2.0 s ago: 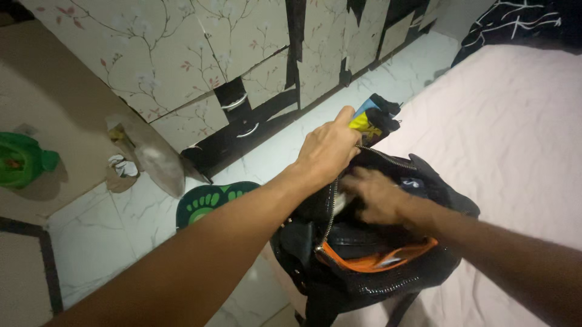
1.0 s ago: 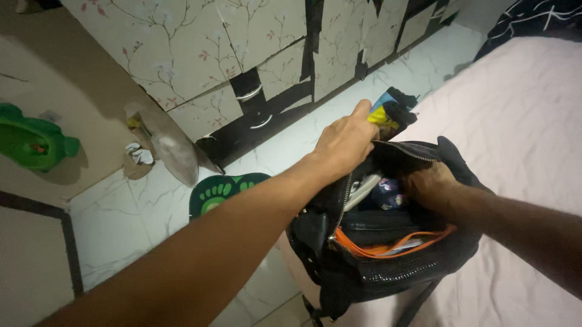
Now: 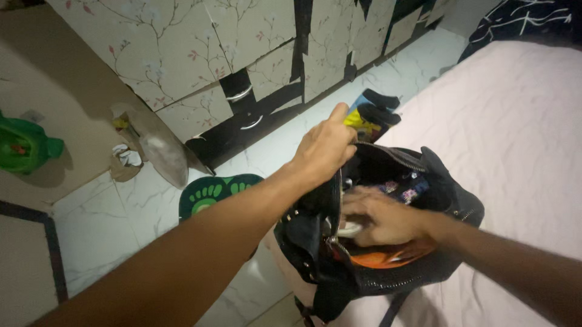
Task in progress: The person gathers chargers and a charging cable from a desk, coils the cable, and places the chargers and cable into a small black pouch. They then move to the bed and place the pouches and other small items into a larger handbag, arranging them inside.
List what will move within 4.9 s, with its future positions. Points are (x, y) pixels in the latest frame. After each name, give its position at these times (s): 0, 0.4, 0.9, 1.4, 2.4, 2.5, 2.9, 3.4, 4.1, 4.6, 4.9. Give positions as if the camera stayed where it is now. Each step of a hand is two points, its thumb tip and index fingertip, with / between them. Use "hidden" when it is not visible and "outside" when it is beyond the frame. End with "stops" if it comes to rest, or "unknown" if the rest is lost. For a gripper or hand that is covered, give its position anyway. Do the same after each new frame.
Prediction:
black handbag: (375, 227) (372, 223) (370, 224) (378, 229) (372, 220) (367, 220) (358, 213) (354, 190) (371, 201) (378, 206) (391, 204)
yellow SpongeBob pouch: (371, 117) (377, 124) (371, 121) (376, 123) (423, 119) (447, 139) (463, 158) (477, 190) (441, 113) (382, 172) (373, 201)
cream pouch with gold clasp: (349, 225) (311, 220) (391, 193) stops
navy floral pouch: (402, 190) (402, 190) (374, 197) (376, 200) hidden hidden hidden hidden hidden hidden (407, 176)
left hand: (353, 152)/(351, 147) (360, 157)/(355, 152) (356, 155)/(354, 148) (362, 159)/(360, 150) (387, 150)/(400, 144) (408, 162)/(427, 155) (398, 154)/(404, 145) (348, 210)/(350, 189) (354, 204)/(352, 177) (344, 207)/(345, 173) (336, 200)/(360, 184)
right hand: (361, 241)/(344, 227) (337, 227)/(335, 211) (394, 206)/(386, 183) (394, 197)/(379, 183) (405, 173)/(402, 144) (405, 169)/(395, 148) (480, 149)/(461, 139) (483, 164)/(460, 170) (441, 129)/(443, 100) (414, 187)/(395, 176) (399, 211)/(392, 196)

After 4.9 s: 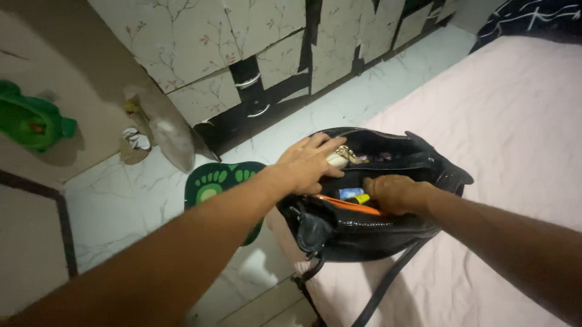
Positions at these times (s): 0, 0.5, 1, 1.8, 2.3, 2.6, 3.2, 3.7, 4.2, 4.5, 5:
black handbag: (368, 197) (364, 200) (355, 199) (366, 196) (359, 199) (351, 196) (357, 198) (336, 226) hidden hidden hidden
left hand: (315, 192)/(339, 177) (334, 208)/(346, 163) (324, 189)/(334, 159) (306, 182)/(302, 165) (320, 179)/(308, 154) (316, 150)/(310, 145) (306, 150)/(292, 128) (146, 164)/(126, 138) unknown
right hand: (379, 206)/(374, 191) (364, 209)/(369, 200) (421, 189)/(400, 182) (432, 169)/(434, 159) (424, 180)/(422, 156) (408, 163)/(407, 152) (402, 149)/(391, 127) (192, 152)/(157, 133) outside unknown

